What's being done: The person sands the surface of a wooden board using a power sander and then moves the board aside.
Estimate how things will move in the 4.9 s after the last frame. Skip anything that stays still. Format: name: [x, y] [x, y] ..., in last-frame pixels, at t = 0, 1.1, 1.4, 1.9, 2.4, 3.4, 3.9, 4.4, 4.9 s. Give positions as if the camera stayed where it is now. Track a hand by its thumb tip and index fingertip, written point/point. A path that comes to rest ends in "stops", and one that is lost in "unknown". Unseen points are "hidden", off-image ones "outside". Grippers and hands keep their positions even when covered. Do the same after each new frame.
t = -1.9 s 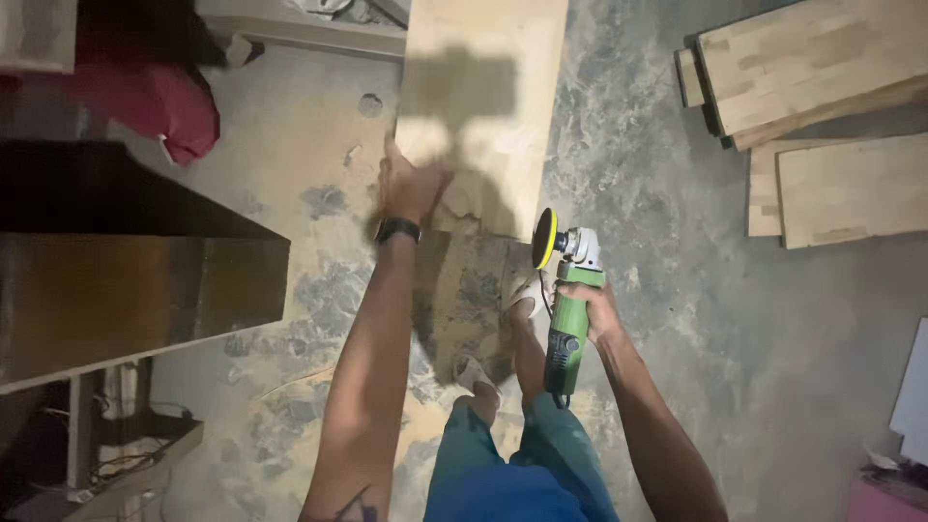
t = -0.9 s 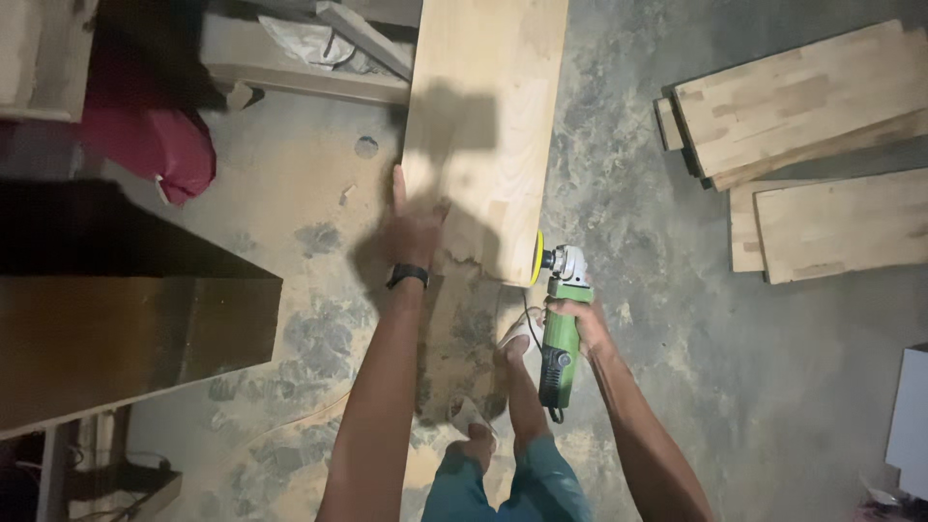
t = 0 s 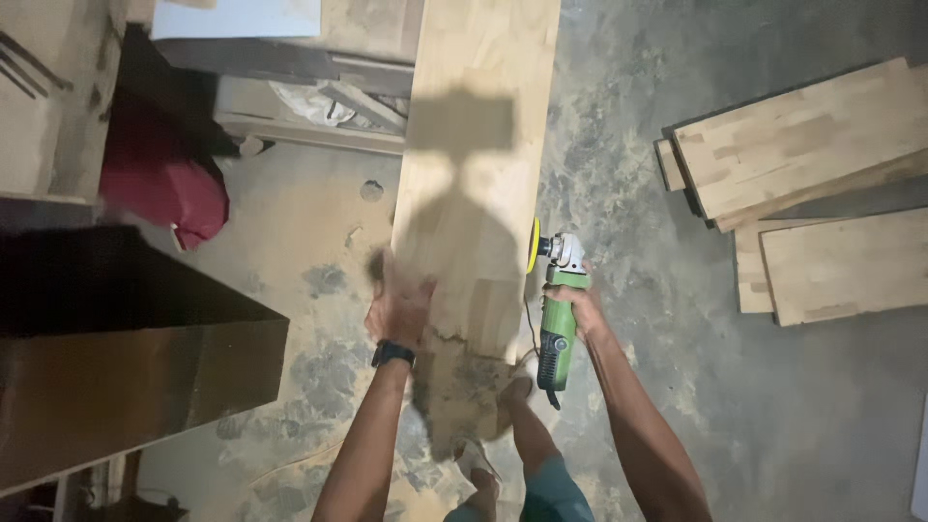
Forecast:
green power sander with yellow disc: [563, 286] [576, 167] [583, 138] [588, 89] [590, 50] outside outside outside outside
left hand: [432, 277]/[387, 251] [432, 274]/[386, 246] [429, 264]/[389, 240] [476, 42]/outside [471, 18]/outside outside outside outside outside
right hand: [546, 294]/[566, 265] [562, 169]/[578, 145] [569, 143]/[585, 115] [574, 90]/[582, 77] [578, 46]/[581, 48] outside outside outside outside

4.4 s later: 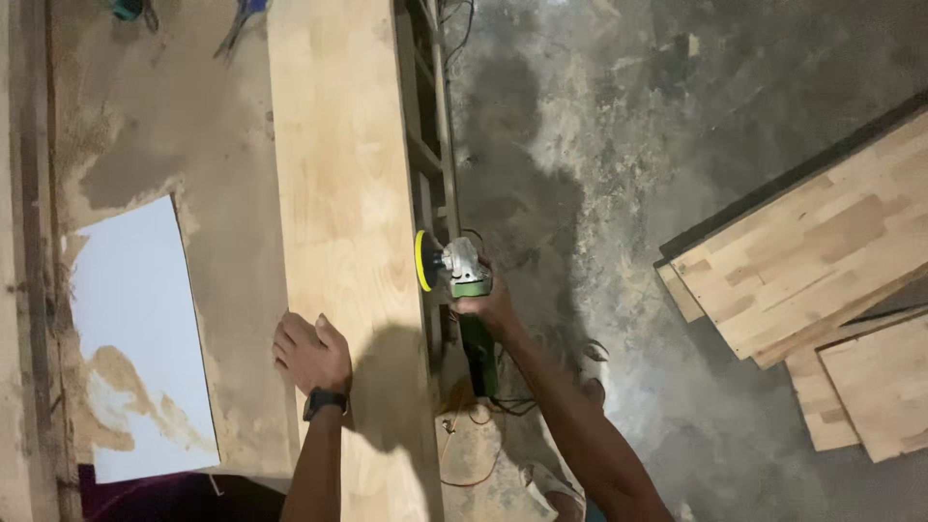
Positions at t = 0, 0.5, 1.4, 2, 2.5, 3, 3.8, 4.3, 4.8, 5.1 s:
green power sander with yellow disc: [468, 286] [464, 241] [472, 225] [456, 165] [450, 127] [446, 123] [451, 111] [443, 29] outside [442, 23]
left hand: [319, 318]/[287, 315] [321, 316]/[287, 316] [321, 174]/[281, 184] [310, 146]/[281, 156] [308, 144]/[275, 150] [309, 148]/[275, 148] [302, 90]/[271, 96] [303, 82]/[275, 90] stops
right hand: [445, 307]/[473, 262] [445, 261]/[469, 217] [446, 240]/[479, 203] [444, 175]/[467, 145] [435, 145]/[458, 102] [428, 145]/[450, 99] [438, 123]/[463, 86] [429, 39]/[450, 10] outside [430, 33]/[451, 11]

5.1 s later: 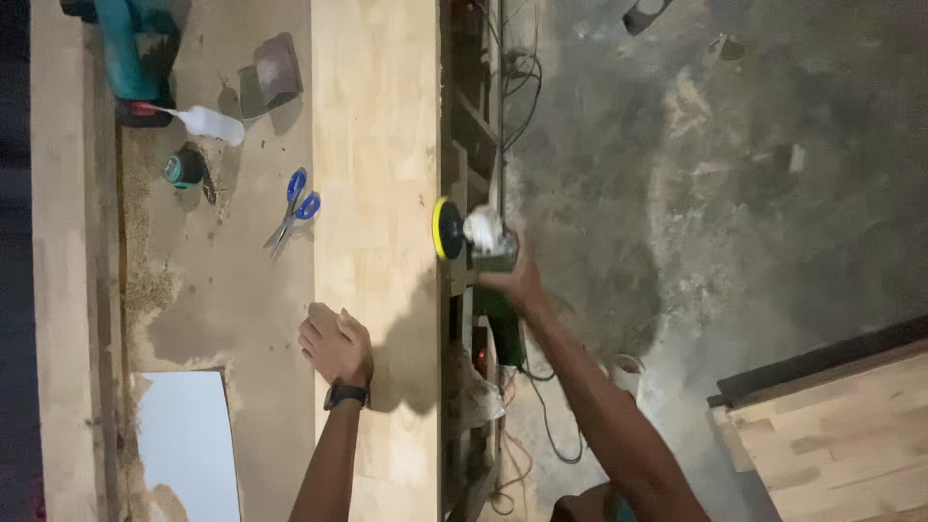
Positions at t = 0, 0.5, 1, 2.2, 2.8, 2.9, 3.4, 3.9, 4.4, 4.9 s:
green power sander with yellow disc: [490, 257] [488, 298] [490, 166] [492, 179] [489, 89] [489, 74] outside [486, 82] [493, 199] [487, 103]
left hand: [341, 314]/[314, 309] [339, 278]/[312, 278] [339, 230]/[314, 235] [338, 214]/[310, 213] [334, 196]/[312, 202] [338, 210]/[304, 206] [333, 197]/[312, 192] [333, 187]/[313, 187] [343, 175]/[308, 154] [335, 107]/[309, 102]
right hand: [474, 279]/[502, 233] [463, 321]/[497, 266] [466, 178]/[518, 135] [477, 202]/[505, 154] [472, 105]/[505, 62] [477, 92]/[503, 48] [470, 6]/outside [469, 96]/[502, 57] [483, 216]/[505, 170] [469, 121]/[502, 78]

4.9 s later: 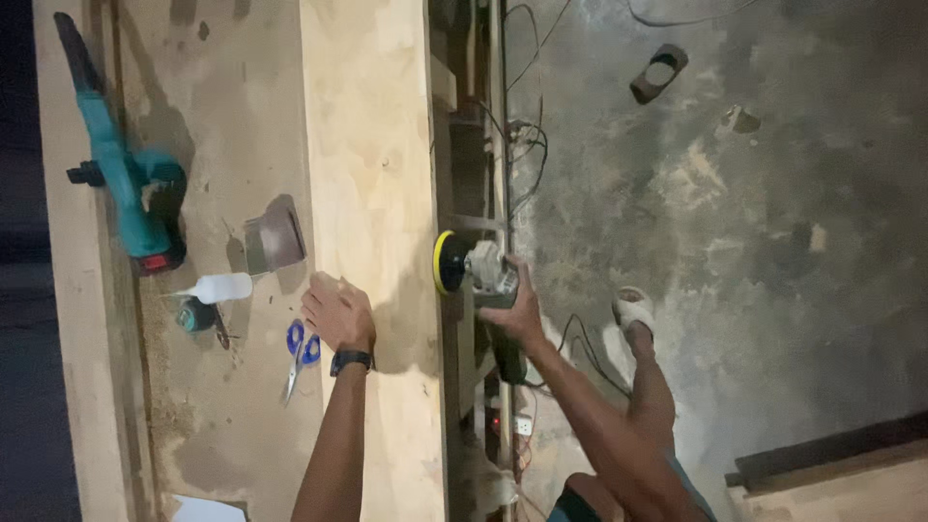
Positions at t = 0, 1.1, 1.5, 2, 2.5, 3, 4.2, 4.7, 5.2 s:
green power sander with yellow disc: [492, 287] [494, 384] [490, 327] [489, 218] [486, 131] [484, 224] [479, 137] [474, 143] [481, 227]
left hand: [341, 286]/[315, 278] [334, 283]/[313, 276] [341, 281]/[316, 276] [342, 293]/[318, 284] [338, 289]/[316, 281] [337, 291]/[312, 281] [325, 242]/[307, 233] stops
right hand: [474, 312]/[506, 255] [488, 414]/[503, 350] [478, 353]/[503, 295] [475, 245]/[505, 186] [463, 150]/[501, 95] [471, 250]/[496, 193] [465, 164]/[494, 109] [465, 175]/[487, 110] [473, 255]/[493, 192]

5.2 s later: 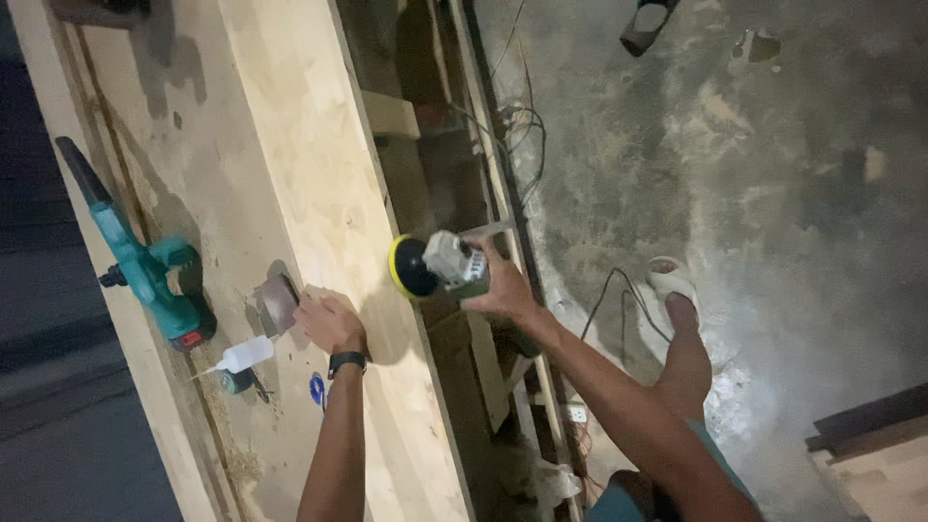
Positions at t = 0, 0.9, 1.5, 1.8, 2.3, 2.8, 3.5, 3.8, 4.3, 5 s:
green power sander with yellow disc: [458, 271] [442, 180] [448, 226] [469, 308] [470, 293] [456, 188] [451, 145] [435, 127] [416, 52] outside
left hand: [323, 301]/[306, 296] [323, 303]/[305, 294] [324, 299]/[304, 293] [322, 299]/[306, 291] [325, 299]/[306, 294] [333, 306]/[312, 300] [315, 222]/[287, 219] [294, 190]/[270, 184] [265, 108]/[251, 113] [263, 108]/[252, 109]
right hand: [455, 301]/[464, 233] [438, 213]/[449, 149] [448, 260]/[452, 195] [463, 351]/[470, 279] [463, 330]/[477, 266] [446, 221]/[466, 155] [436, 170]/[468, 109] [420, 153]/[445, 89] [394, 75]/[426, 11] outside

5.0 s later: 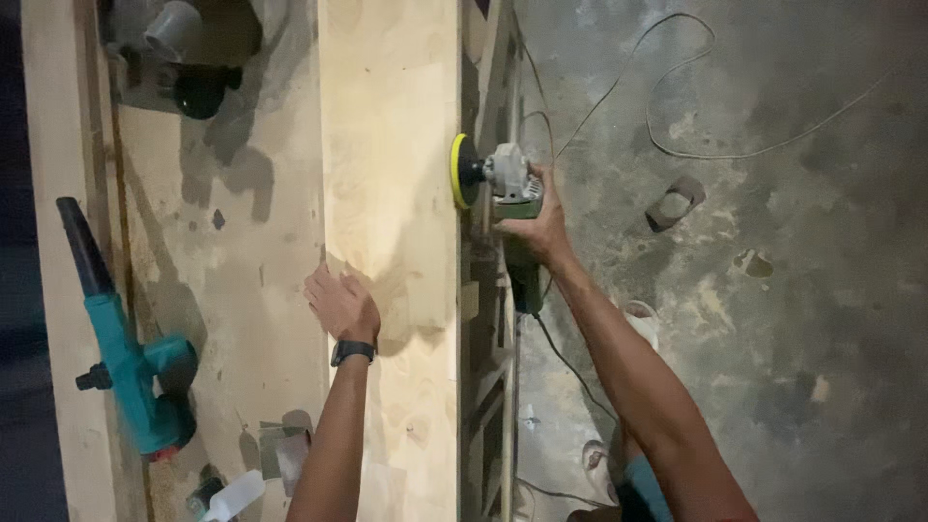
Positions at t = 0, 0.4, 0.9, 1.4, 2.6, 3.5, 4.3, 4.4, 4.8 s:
green power sander with yellow disc: [515, 202] [512, 262] [514, 280] [511, 208] [517, 286] [517, 131] [516, 179] [518, 152] [520, 54]
left hand: [342, 275]/[327, 267] [341, 274]/[325, 264] [344, 273]/[328, 260] [345, 275]/[338, 266] [346, 277]/[332, 269] [347, 210]/[326, 210] [341, 190]/[324, 190] [347, 194]/[331, 188] [344, 179]/[327, 178]
right hand: [493, 222]/[527, 168] [492, 294]/[531, 229] [497, 306]/[522, 247] [497, 232]/[524, 175] [497, 311]/[526, 252] [495, 150]/[533, 98] [498, 207]/[533, 145] [505, 173]/[535, 119] [503, 77]/[535, 23]

